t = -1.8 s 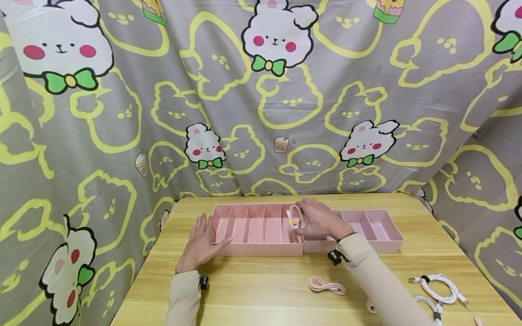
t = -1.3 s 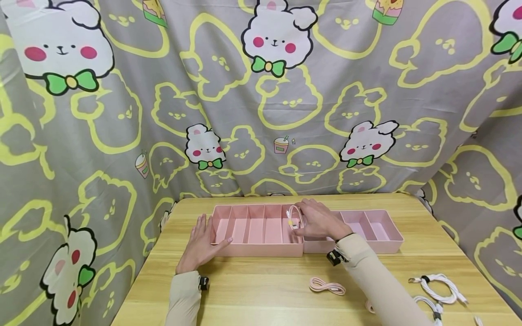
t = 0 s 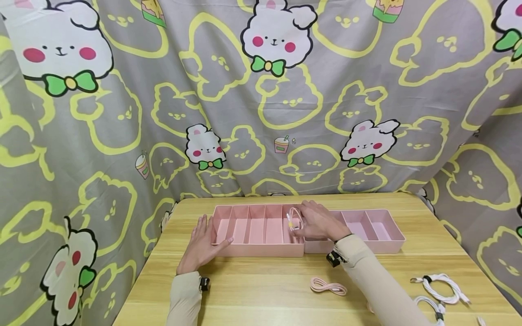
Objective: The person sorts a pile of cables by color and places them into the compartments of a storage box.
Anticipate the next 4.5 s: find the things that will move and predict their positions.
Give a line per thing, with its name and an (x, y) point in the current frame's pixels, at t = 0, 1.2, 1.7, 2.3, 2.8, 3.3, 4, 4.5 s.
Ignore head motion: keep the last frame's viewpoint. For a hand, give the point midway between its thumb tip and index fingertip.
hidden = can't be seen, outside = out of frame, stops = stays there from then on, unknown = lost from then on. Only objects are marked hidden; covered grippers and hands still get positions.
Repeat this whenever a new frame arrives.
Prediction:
coiled pink cable: (294, 223) (292, 235) stops
right hand: (294, 222) (295, 222) (297, 224) (303, 224) (312, 224) (322, 225) (338, 229) (353, 239)

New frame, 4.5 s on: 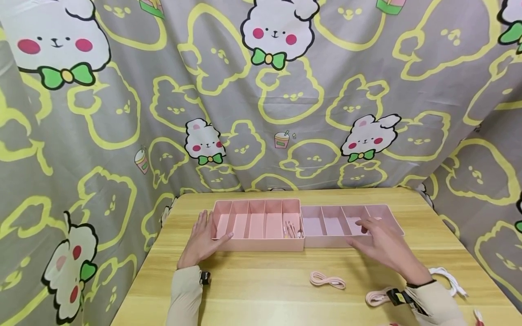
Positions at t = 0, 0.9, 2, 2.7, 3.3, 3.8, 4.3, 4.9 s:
coiled pink cable: (379, 298) (379, 298) (380, 297) (377, 297) (377, 294) (377, 293) (379, 292) (377, 286)
right hand: (353, 234) (371, 261) (381, 298) (380, 300) (378, 300) (379, 300) (381, 294) (378, 290)

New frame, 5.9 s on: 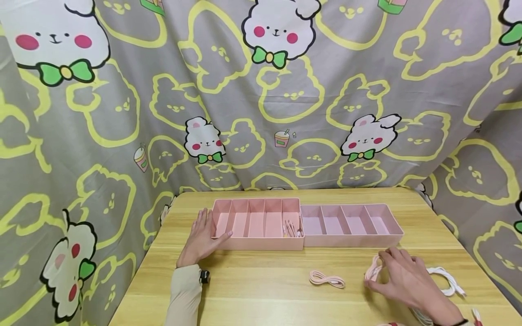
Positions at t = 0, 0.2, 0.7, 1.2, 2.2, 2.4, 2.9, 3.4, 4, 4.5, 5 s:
coiled pink cable: (374, 271) (372, 268) (369, 264) (368, 259) (357, 247) (354, 243) (346, 237) (340, 232) (330, 224) (318, 220) (306, 218)
right hand: (374, 273) (373, 270) (369, 266) (367, 261) (356, 249) (353, 246) (346, 239) (340, 236) (330, 225) (318, 222) (307, 220)

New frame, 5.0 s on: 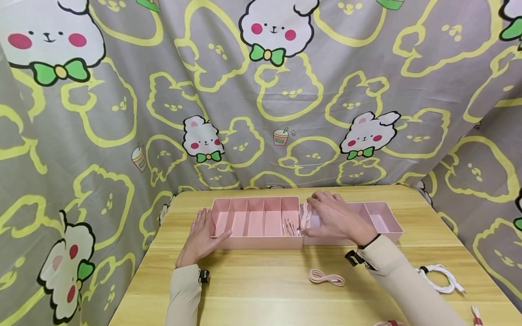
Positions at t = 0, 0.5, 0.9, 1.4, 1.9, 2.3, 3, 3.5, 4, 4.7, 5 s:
coiled pink cable: (305, 216) (297, 215) (290, 215) (282, 214) (278, 215) (276, 217) (275, 217) (274, 218) (274, 221) (274, 224) (275, 227)
right hand: (307, 219) (296, 217) (289, 216) (280, 216) (275, 218) (272, 221) stops

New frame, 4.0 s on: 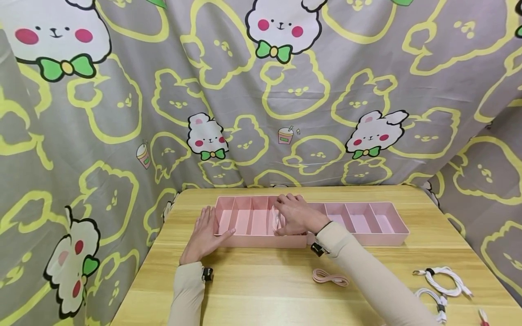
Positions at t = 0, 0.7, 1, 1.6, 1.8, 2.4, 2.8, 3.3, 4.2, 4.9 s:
right hand: (274, 223) (275, 224) (275, 223) (278, 221) (281, 219) (294, 213) (309, 212) (332, 210) (382, 213) (415, 224)

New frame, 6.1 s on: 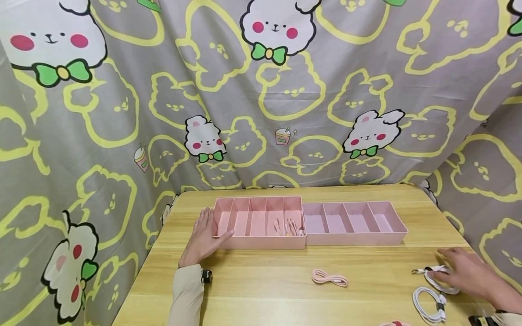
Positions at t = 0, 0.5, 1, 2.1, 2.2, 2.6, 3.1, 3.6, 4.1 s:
white cable with black strap: (440, 279) (440, 277) (440, 277) (440, 276) (441, 276) (440, 273) (438, 269) (437, 266) (433, 261)
right hand: (437, 264) (436, 272) (438, 279) (438, 279) (438, 279) (439, 275) (437, 270) (437, 267) (432, 262)

